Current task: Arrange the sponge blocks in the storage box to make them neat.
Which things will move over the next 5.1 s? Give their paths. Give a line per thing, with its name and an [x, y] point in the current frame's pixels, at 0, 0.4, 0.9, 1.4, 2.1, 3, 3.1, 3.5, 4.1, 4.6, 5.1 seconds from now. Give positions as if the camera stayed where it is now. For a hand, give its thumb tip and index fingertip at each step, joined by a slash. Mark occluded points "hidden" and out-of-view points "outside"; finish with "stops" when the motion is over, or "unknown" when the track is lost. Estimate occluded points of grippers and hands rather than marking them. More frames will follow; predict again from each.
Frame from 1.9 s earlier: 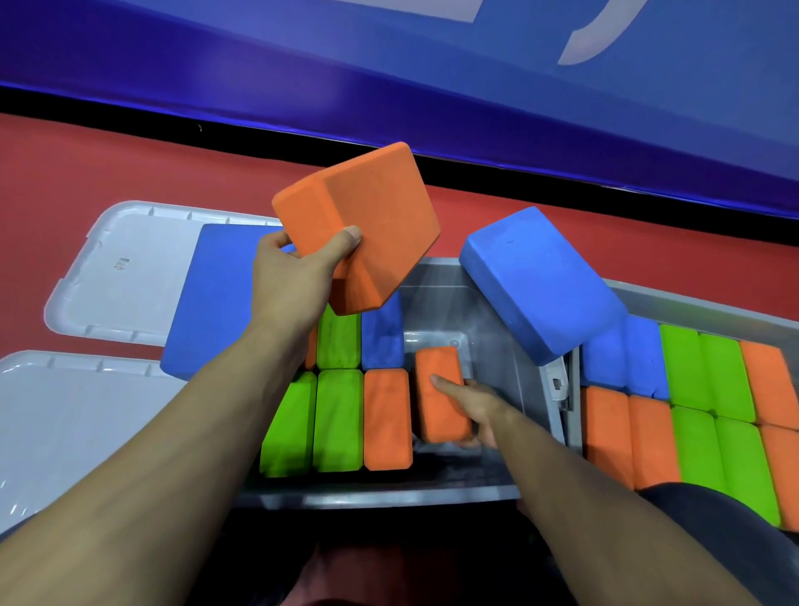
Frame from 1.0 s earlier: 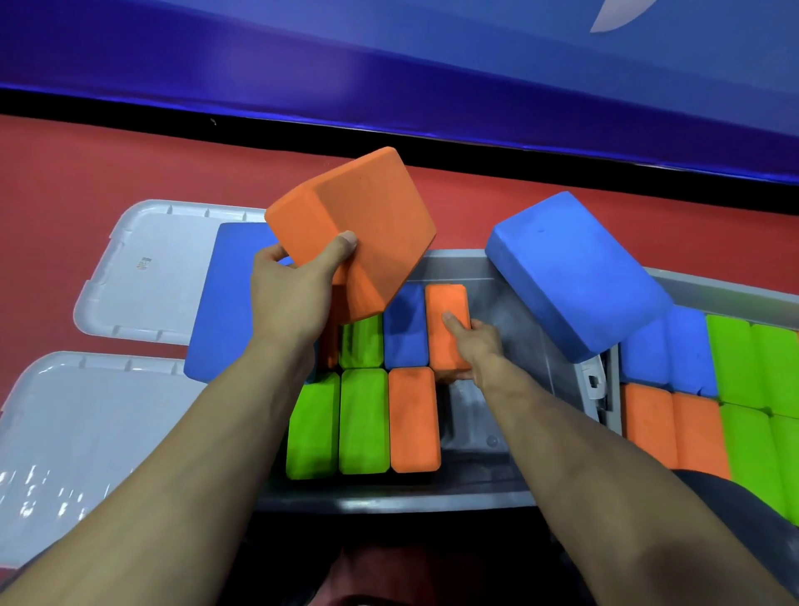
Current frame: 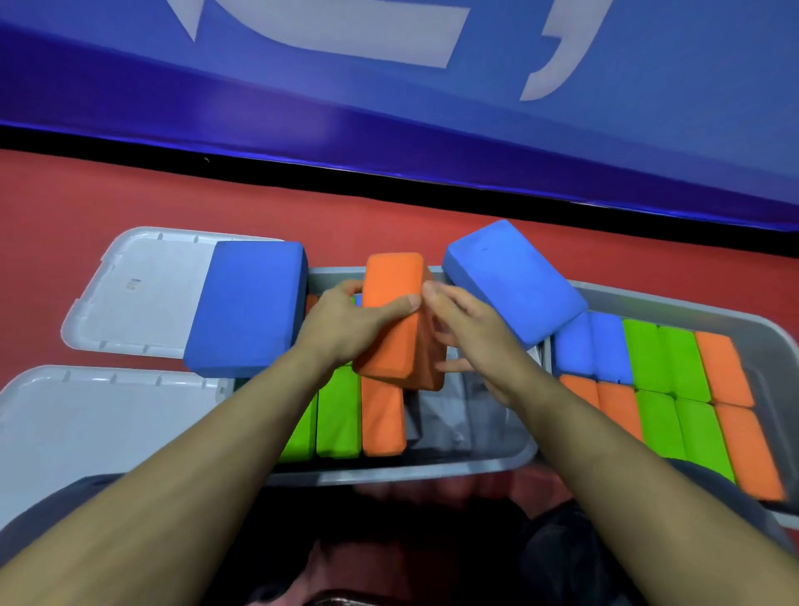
orange sponge block: [397, 319] [453, 355] [455, 377] [432, 390] [417, 408] [423, 409] stops
blue sponge block: [513, 281] [513, 281] [513, 281] [513, 281] [513, 281] [509, 282] [512, 282] [516, 280] [511, 273] [487, 284] [470, 290]
left hand: [422, 290]/[386, 292] [421, 298]/[429, 328] [426, 304]/[422, 345] [401, 367]/[404, 374] [373, 332]/[361, 318] [427, 304]/[415, 291] [429, 305]/[416, 293] [444, 301]/[429, 289] [505, 269]/[487, 273] [477, 301]/[458, 296] [437, 322]/[442, 318]
right hand: [423, 286]/[424, 277] [431, 322]/[461, 319] [433, 345]/[457, 353] [416, 365]/[432, 369] [401, 387]/[427, 383] [523, 293]/[579, 297] [527, 292]/[576, 322] [536, 286]/[554, 306] [512, 267]/[528, 251] [473, 295]/[475, 310] [451, 310]/[458, 318]

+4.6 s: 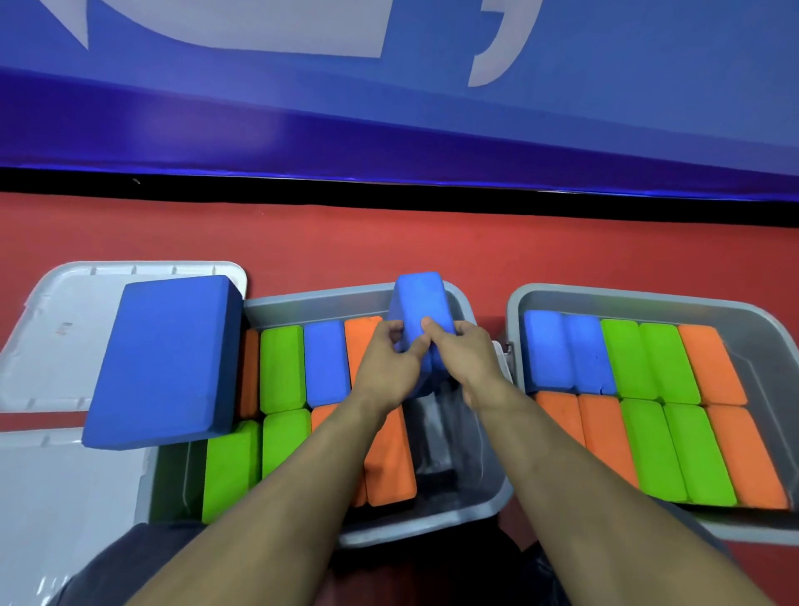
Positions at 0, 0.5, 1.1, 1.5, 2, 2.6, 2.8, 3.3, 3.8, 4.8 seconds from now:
blue sponge block: [423, 325] [409, 338] [404, 352] [405, 351] [397, 354] stops
blue sponge block: [165, 361] [165, 361] [165, 361] [165, 361] [165, 361] [162, 346] [228, 317] [447, 345] [459, 419] [430, 441]
left hand: [427, 330]/[408, 322] [390, 352]/[397, 345] [357, 355]/[359, 367] [342, 342]/[345, 364] [236, 370]/[263, 403] [178, 360]/[183, 386] [238, 324]/[203, 344] [407, 310]/[412, 327] [438, 368]/[428, 393] [416, 424]/[396, 441]
right hand: [426, 319]/[430, 335] [406, 335]/[415, 344] [402, 352]/[408, 358] [403, 348]/[416, 359] [327, 340]/[350, 316] [291, 365]/[314, 327] [297, 338]/[314, 304] [446, 313]/[455, 312] [447, 364]/[495, 387] [421, 420]/[443, 407]

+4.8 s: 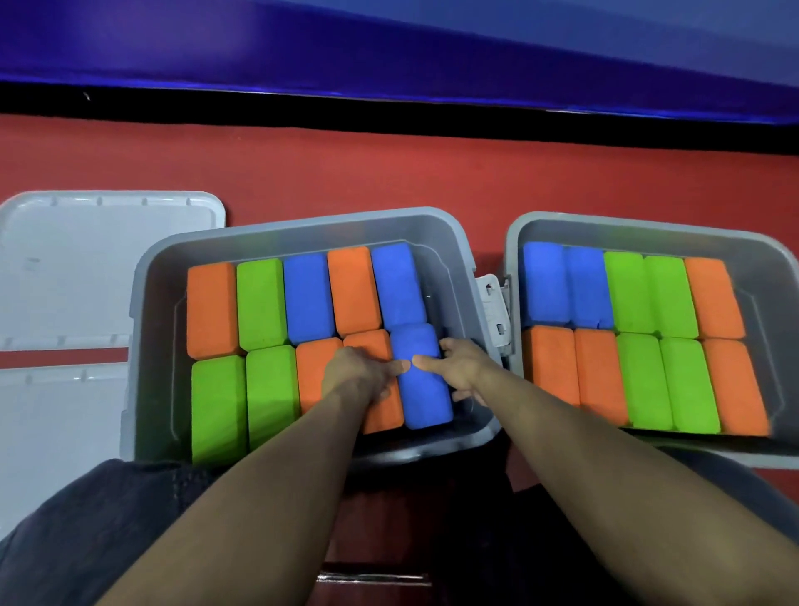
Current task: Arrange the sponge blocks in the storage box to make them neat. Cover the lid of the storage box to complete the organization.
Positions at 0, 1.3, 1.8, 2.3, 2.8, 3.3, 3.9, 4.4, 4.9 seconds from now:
light grey plastic box lid: [87, 269] [87, 269] [87, 269] [55, 256] outside outside outside [241, 345] [288, 398]
left hand: [407, 358]/[386, 375] [125, 248]/[109, 239] [168, 308]/[158, 307] [174, 321]/[170, 323] outside unknown
right hand: [412, 354]/[435, 342] [193, 252]/[214, 210] [117, 258]/[136, 220] [120, 267]/[136, 222] outside/[6, 131] outside [284, 287]/[428, 150] [409, 334]/[519, 276] [412, 369]/[486, 291]

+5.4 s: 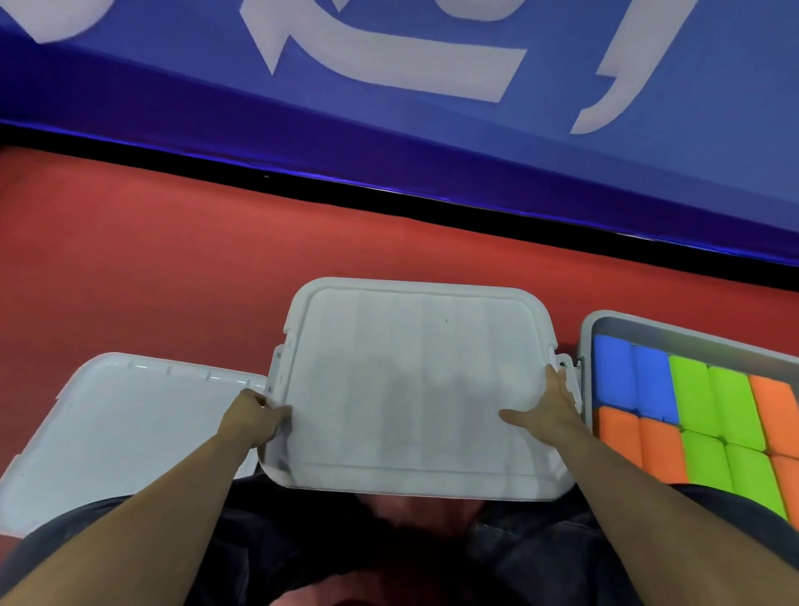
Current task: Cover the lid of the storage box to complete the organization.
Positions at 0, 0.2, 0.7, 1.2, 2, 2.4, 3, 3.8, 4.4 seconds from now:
light grey plastic box lid: [418, 387] [418, 385] [417, 383] [418, 378] [419, 379] [418, 378] [416, 377] [428, 322] [455, 225]
grey plastic storage box: [418, 419] [418, 419] [418, 419] [418, 419] [418, 419] [418, 419] [420, 405] [429, 350] [452, 263]
left hand: [288, 408]/[271, 418] [292, 391]/[260, 401] [288, 387]/[286, 381] [282, 377]/[278, 375] [282, 375]/[274, 369] [282, 376]/[269, 361] [279, 376]/[272, 366] [333, 337]/[277, 346] [373, 231]/[334, 236]
right hand: [496, 414]/[550, 366] [496, 413]/[563, 372] [501, 408]/[561, 379] [526, 397]/[566, 384] [527, 395]/[563, 381] [518, 410]/[561, 377] [516, 409]/[554, 378] [506, 361]/[565, 343] [523, 253]/[569, 240]

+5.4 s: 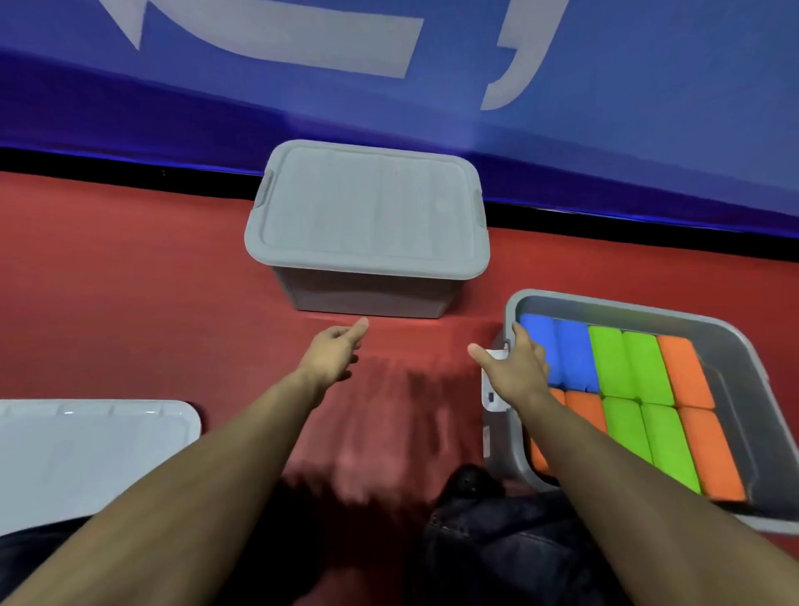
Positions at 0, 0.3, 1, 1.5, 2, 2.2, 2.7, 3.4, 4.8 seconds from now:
light grey plastic box lid: [77, 456] [77, 456] [77, 456] [77, 456] [77, 456] [77, 456] [77, 456] [77, 456] outside
grey plastic storage box: [643, 404] [658, 414] [506, 403] [486, 410] [470, 416] [432, 418] [337, 407] [356, 392] [361, 398]
left hand: [366, 318]/[365, 335] [404, 371]/[402, 387] [374, 368]/[376, 385] [350, 355]/[348, 378] [343, 353]/[332, 381] [303, 360]/[292, 389] [190, 370]/[193, 391] [206, 346]/[210, 350] [157, 469]/[140, 483]
right hand: [472, 346]/[517, 326] [502, 377]/[498, 405] [384, 359]/[364, 378] [430, 364]/[431, 370] [446, 370]/[468, 351] [444, 369]/[471, 349] [435, 365]/[466, 358] [313, 372]/[331, 331] [145, 428]/[154, 382]

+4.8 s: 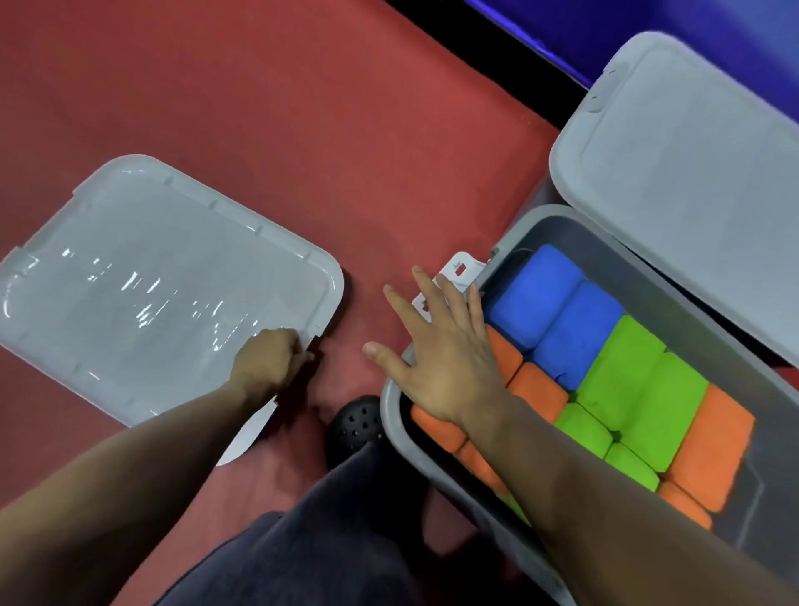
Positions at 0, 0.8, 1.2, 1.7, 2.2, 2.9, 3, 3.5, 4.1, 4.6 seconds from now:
light grey plastic box lid: [162, 300] hidden hidden hidden hidden outside outside outside outside outside
right hand: [370, 341]/[390, 282] outside unknown

